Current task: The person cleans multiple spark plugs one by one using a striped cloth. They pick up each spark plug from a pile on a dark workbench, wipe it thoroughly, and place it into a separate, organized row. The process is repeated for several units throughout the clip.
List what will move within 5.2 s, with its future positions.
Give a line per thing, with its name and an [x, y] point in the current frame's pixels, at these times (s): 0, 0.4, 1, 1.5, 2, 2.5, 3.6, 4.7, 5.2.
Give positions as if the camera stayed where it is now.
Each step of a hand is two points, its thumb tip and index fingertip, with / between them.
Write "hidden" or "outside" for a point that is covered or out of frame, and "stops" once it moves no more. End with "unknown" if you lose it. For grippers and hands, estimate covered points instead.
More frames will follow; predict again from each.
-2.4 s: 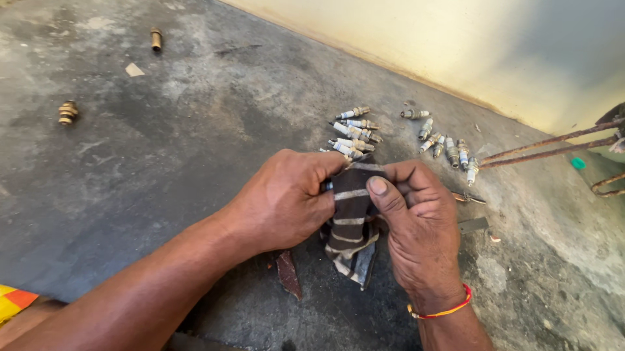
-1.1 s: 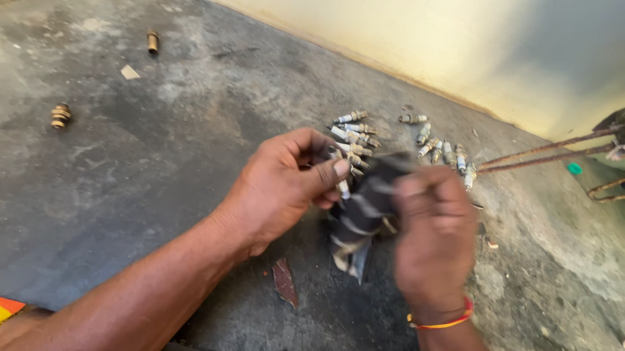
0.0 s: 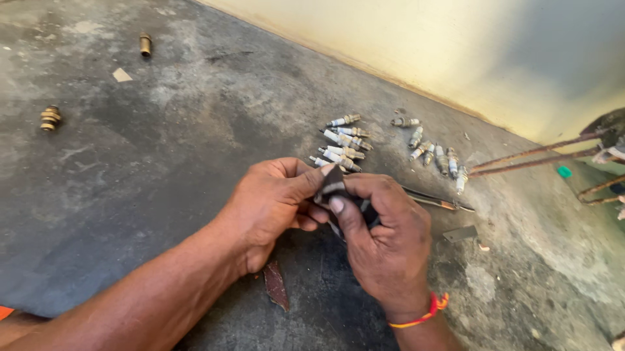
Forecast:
dark striped cloth: [340, 197] [331, 231] [328, 236] [337, 239] [344, 242] [375, 236] [431, 225] [427, 221] [394, 174]
white spark plug: hidden hidden hidden hidden [345, 172] [315, 143] [323, 187] [328, 189] [328, 189]
white spark plug: [461, 179] [461, 179] [461, 179] [461, 179] [461, 179] [461, 179] [461, 179] [487, 151] [331, 160]
left hand: [327, 170]/[323, 188] [332, 171]/[324, 190] [334, 166]/[330, 178] [340, 170]/[340, 182] [341, 176]/[351, 163] [310, 130]/[316, 134] [310, 191]/[312, 173] [323, 171]/[316, 162] [330, 155]/[338, 186]
right hand: [338, 197]/[344, 184] [340, 190]/[348, 190] [344, 208]/[349, 198] [352, 207]/[355, 193] [366, 194]/[369, 185] [410, 188]/[425, 177] [483, 182]/[493, 201] [483, 180]/[484, 169] [338, 201]/[335, 172]

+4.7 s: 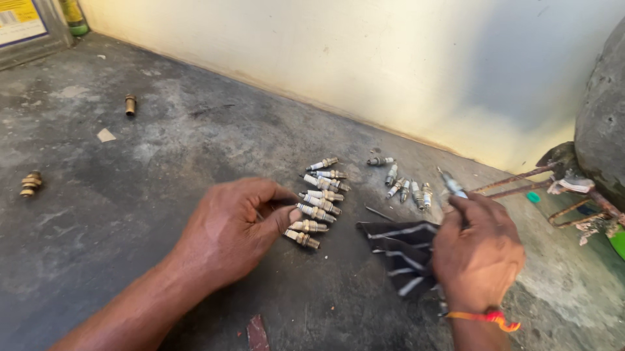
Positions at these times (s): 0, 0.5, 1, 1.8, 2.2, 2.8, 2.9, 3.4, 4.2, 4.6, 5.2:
dark striped cloth: [405, 253] [364, 215] [357, 252] [387, 269] [357, 267] [342, 273] [341, 276] [336, 275] [349, 290] [350, 275] [337, 284]
white spark plug: [452, 184] [303, 204] [274, 193] [318, 234] [337, 254] hidden hidden hidden [338, 262] [319, 238] [329, 251]
left hand: [297, 213]/[292, 203] [303, 197]/[313, 226] [292, 181]/[275, 221] [327, 233]/[320, 240] [331, 238]/[321, 273] [321, 226]/[316, 244] [322, 225]/[315, 242] [326, 226]/[316, 261] [341, 270]/[333, 257] [324, 246]/[326, 226] [331, 260]/[330, 251]
right hand: [453, 211]/[453, 200] [312, 243]/[307, 216] [329, 262]/[344, 237] [399, 230]/[406, 213] [352, 236]/[346, 234] [333, 256]/[333, 240] [332, 255]/[332, 243] [330, 250]/[337, 243] [354, 234]/[352, 233] [370, 228]/[367, 220] [352, 227]/[348, 231]

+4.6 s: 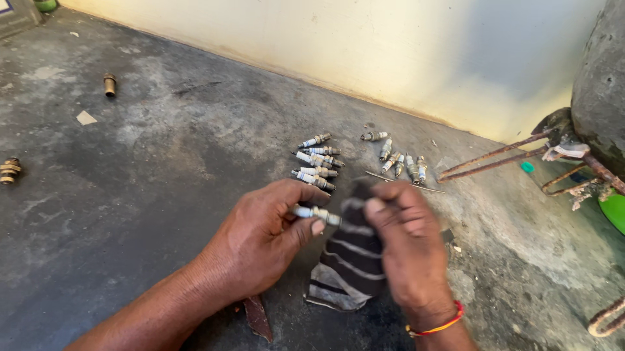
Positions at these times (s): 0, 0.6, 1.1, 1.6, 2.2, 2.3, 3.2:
dark striped cloth: [350, 253] [337, 263] [377, 236] [326, 222] [320, 232] [314, 226] [330, 238]
white spark plug: [316, 214] [327, 228] [314, 214] [305, 201] hidden hidden hidden
left hand: [323, 225]/[324, 205] [329, 239]/[329, 230] [315, 206]/[314, 201] [303, 199]/[303, 199] [302, 187]/[298, 199] [303, 186]/[297, 203] [308, 192]/[300, 214]
right hand: [369, 206]/[366, 199] [350, 206]/[347, 210] [427, 190]/[424, 193] [324, 215]/[327, 205] [339, 215]/[340, 204] [329, 220]/[329, 210] [324, 227]/[331, 201]

